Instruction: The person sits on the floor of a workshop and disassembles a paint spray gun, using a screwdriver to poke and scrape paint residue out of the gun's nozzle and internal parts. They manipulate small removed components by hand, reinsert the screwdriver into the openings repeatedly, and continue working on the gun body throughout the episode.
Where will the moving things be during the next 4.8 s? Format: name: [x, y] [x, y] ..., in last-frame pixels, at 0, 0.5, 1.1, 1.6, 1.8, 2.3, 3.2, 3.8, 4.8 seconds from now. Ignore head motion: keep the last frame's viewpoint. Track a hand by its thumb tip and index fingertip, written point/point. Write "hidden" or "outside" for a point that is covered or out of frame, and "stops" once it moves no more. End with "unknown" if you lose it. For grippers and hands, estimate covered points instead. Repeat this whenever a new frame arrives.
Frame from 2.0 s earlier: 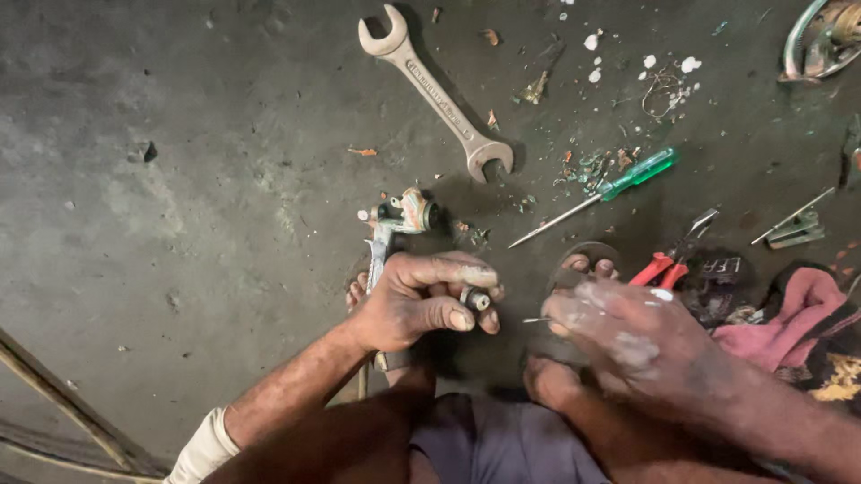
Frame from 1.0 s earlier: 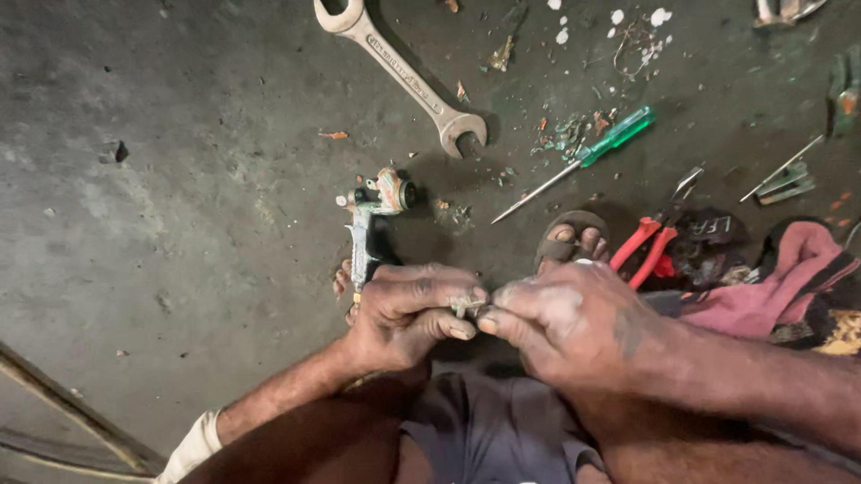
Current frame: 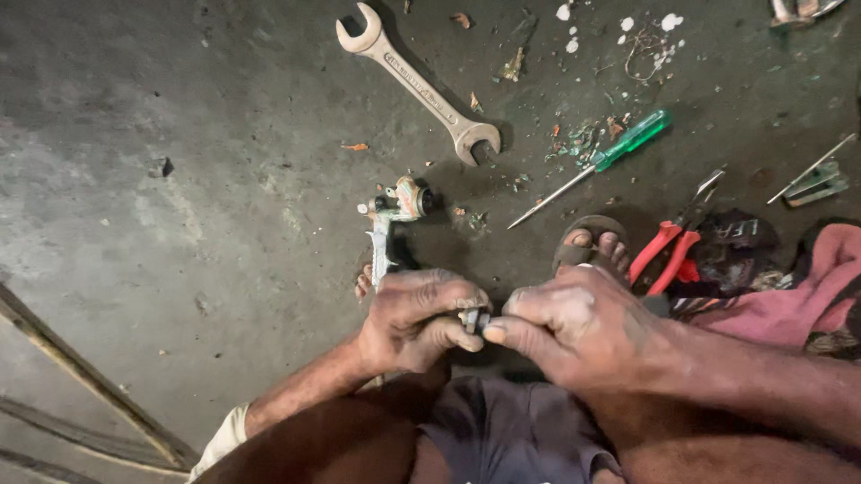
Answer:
small metal spray gun nozzle: [472, 320] [454, 290] [469, 294] [496, 296] [500, 288] [508, 286] [503, 335] [512, 342] [462, 297]
long steel rod tool with fine tip: [581, 276] [535, 291] [596, 289] [713, 280] [744, 281] [750, 289] hidden hidden [614, 300]
left hand: [480, 345]/[478, 304] [452, 320]/[450, 276] [457, 314]/[475, 269] [489, 313]/[501, 273] [489, 308]/[504, 272] [496, 302]/[512, 273] [505, 351]/[512, 316] [501, 355]/[521, 321] [436, 310]/[471, 269]
right hand: [498, 335]/[520, 336] [507, 280]/[502, 318] [554, 325]/[533, 279] [560, 327]/[541, 262] [557, 323]/[561, 256] [551, 329]/[565, 257] [522, 339]/[546, 349] [528, 348]/[545, 341] [564, 296]/[560, 280]

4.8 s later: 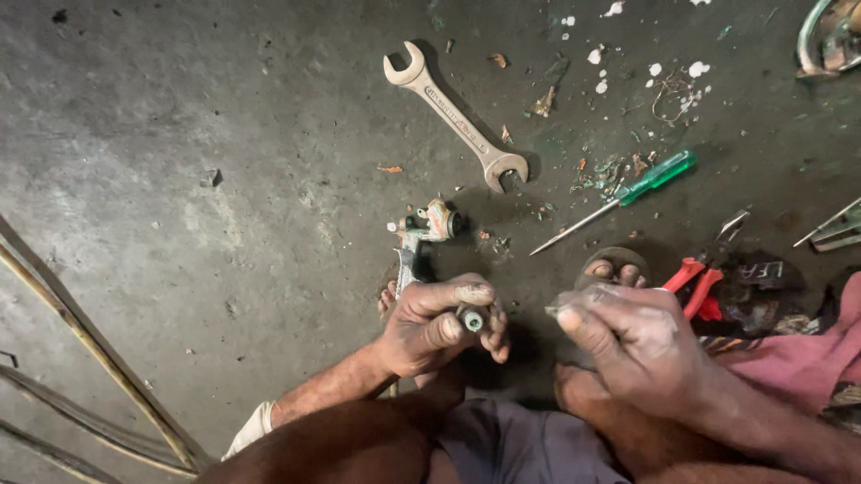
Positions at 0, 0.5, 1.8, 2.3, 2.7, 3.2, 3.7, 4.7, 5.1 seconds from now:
small metal spray gun nozzle: [472, 320] [494, 313] [494, 331] [476, 329] [477, 285] [492, 292] [500, 278] [495, 297] [498, 315]
long steel rod tool with fine tip: [626, 333] [684, 308] [676, 401] [676, 401] [676, 401] [676, 401] [676, 401] hidden hidden
thin metal spray gun needle: [829, 222] [829, 222] [829, 222] [829, 222] [858, 214] outside [620, 285] [569, 318] [576, 340]
left hand: [447, 331]/[482, 294] [477, 329]/[512, 296] [474, 330]/[513, 310] [465, 337]/[494, 314] [456, 295]/[483, 274] [468, 301]/[500, 269] [479, 291]/[502, 257] [479, 315]/[509, 277] [475, 307]/[522, 310]
right hand: [571, 326]/[569, 310] [566, 349]/[538, 296] [573, 291]/[576, 298] [682, 250]/[689, 240] [855, 173]/outside [850, 211]/[849, 198] [615, 291]/[620, 271] [534, 319]/[528, 303] [552, 350]/[559, 352]

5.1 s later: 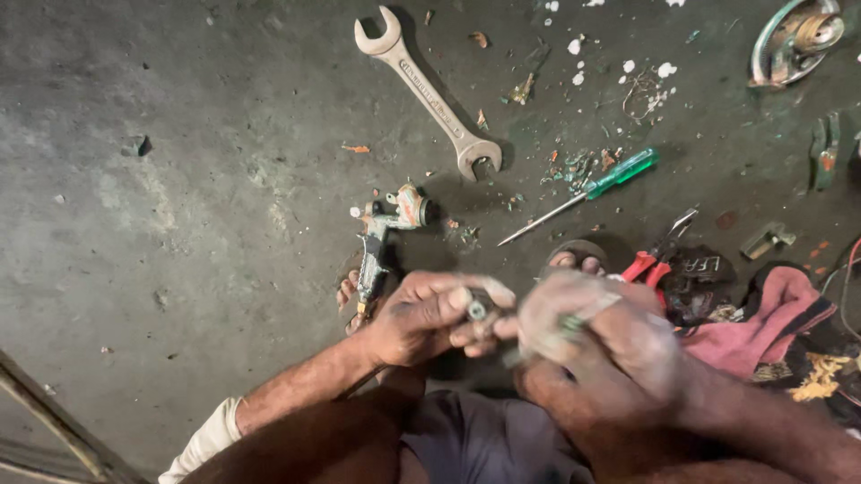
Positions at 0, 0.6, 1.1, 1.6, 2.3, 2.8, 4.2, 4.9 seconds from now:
small metal spray gun nozzle: [478, 308] [486, 300] [482, 299] [492, 301] [484, 309] [481, 286] [484, 307] [485, 301]
thin metal spray gun needle: [558, 332] [568, 342] [561, 342] [557, 311] [549, 296] [589, 293] [580, 340] [565, 310]
left hand: [455, 299]/[501, 302] [460, 298]/[511, 287] [454, 294]/[507, 283] [480, 314]/[512, 285] [493, 342]/[503, 293] [483, 308]/[498, 266] [492, 326]/[490, 287] [503, 317]/[514, 287]
right hand: [534, 343]/[546, 345] [509, 361]/[551, 330] [495, 344]/[512, 326] [509, 356]/[528, 319] [530, 316]/[524, 298] [520, 336]/[553, 294] [535, 362]/[550, 327] [558, 315]/[546, 308]

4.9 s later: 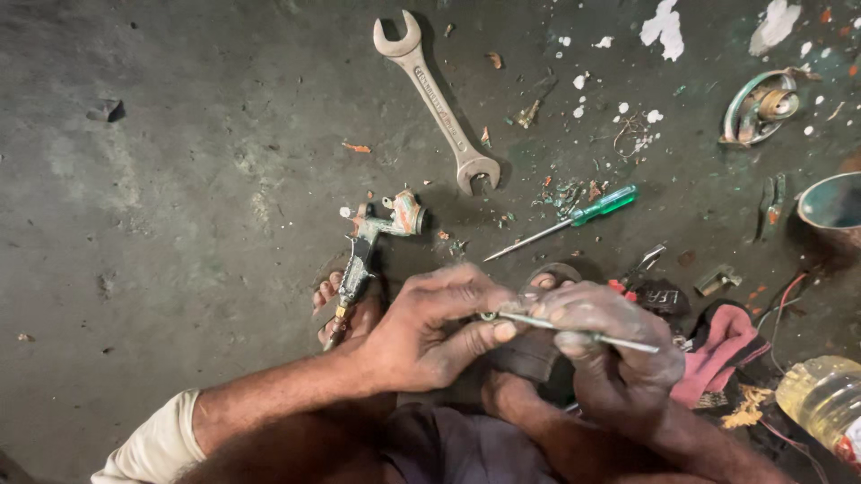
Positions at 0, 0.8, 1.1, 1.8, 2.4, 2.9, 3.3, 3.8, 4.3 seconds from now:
small metal spray gun nozzle: [488, 315] [484, 312] [481, 320] [475, 334] [449, 282] [433, 249] [479, 307] [491, 296] [503, 318]
thin metal spray gun needle: [576, 331] [572, 371] [541, 377] [566, 322] [574, 329] [637, 326] [607, 326] [613, 338] [583, 369]
left hand: [504, 332]/[519, 303] [494, 337]/[497, 291] [496, 354]/[507, 310] [488, 354]/[491, 319] [504, 341]/[510, 320] [457, 299]/[447, 241] [470, 325]/[492, 273] [487, 324]/[504, 277] [490, 340]/[511, 298]
right hand: [562, 334]/[551, 326] [508, 392]/[554, 350] [512, 376]/[526, 353] [542, 327]/[527, 326] [572, 332]/[551, 325] [625, 324]/[609, 318] [568, 338]/[585, 314] [508, 355]/[599, 327] [510, 388]/[567, 354]

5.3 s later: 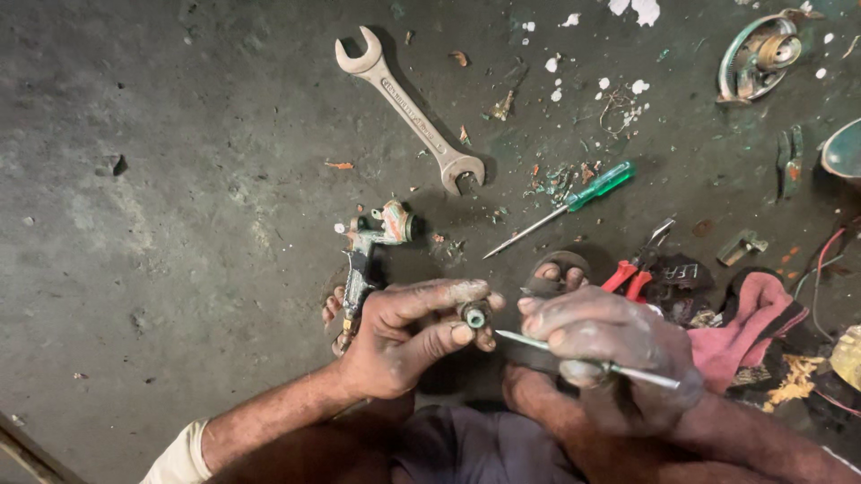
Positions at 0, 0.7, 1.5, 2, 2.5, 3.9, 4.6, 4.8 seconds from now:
small metal spray gun nozzle: [475, 316] [487, 314] [511, 300] [500, 314] [464, 308] hidden hidden hidden
thin metal spray gun needle: [588, 358] [560, 278] [583, 289] [580, 307] [576, 327] [517, 237] [536, 206] [547, 190]
left hand: [464, 335]/[482, 288] [486, 337]/[490, 284] [515, 335]/[513, 280] [507, 344]/[507, 290] [436, 298]/[484, 290] outside/[532, 348] unknown
right hand: [505, 370]/[555, 358] [558, 285]/[533, 284] [594, 304]/[572, 286] [574, 302]/[560, 304] [578, 343]/[590, 328] [573, 216]/[556, 204] [550, 183]/[544, 162] [563, 208]/[560, 182]

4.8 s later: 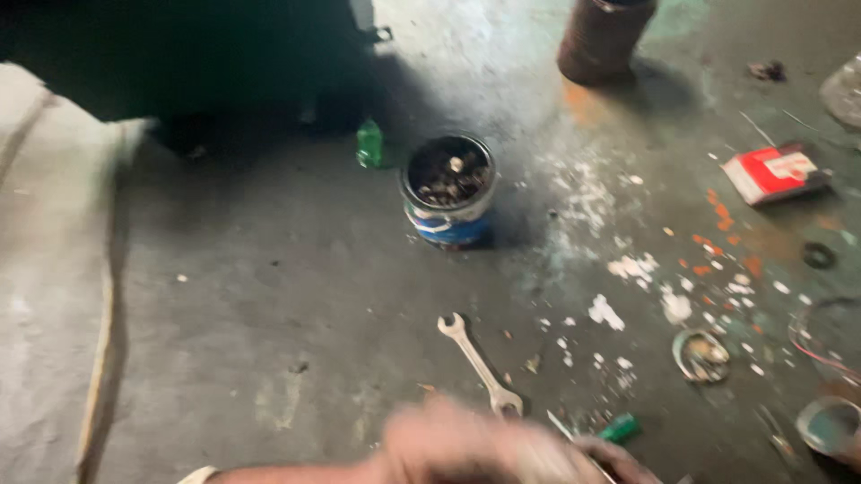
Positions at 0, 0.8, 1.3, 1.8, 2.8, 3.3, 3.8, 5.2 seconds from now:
small metal spray gun nozzle: hidden [514, 417] [516, 428] [520, 435] [528, 456] [525, 460] [532, 464] outside
thin metal spray gun needle: [565, 430] outside [593, 477] [599, 480] [610, 468] [609, 458] [575, 483] outside
right hand: [577, 445]/[574, 426] outside/[595, 456] outside/[585, 463] [584, 463]/[586, 452] [619, 479]/[607, 456] [622, 464]/[605, 448] outside/[554, 470] outside

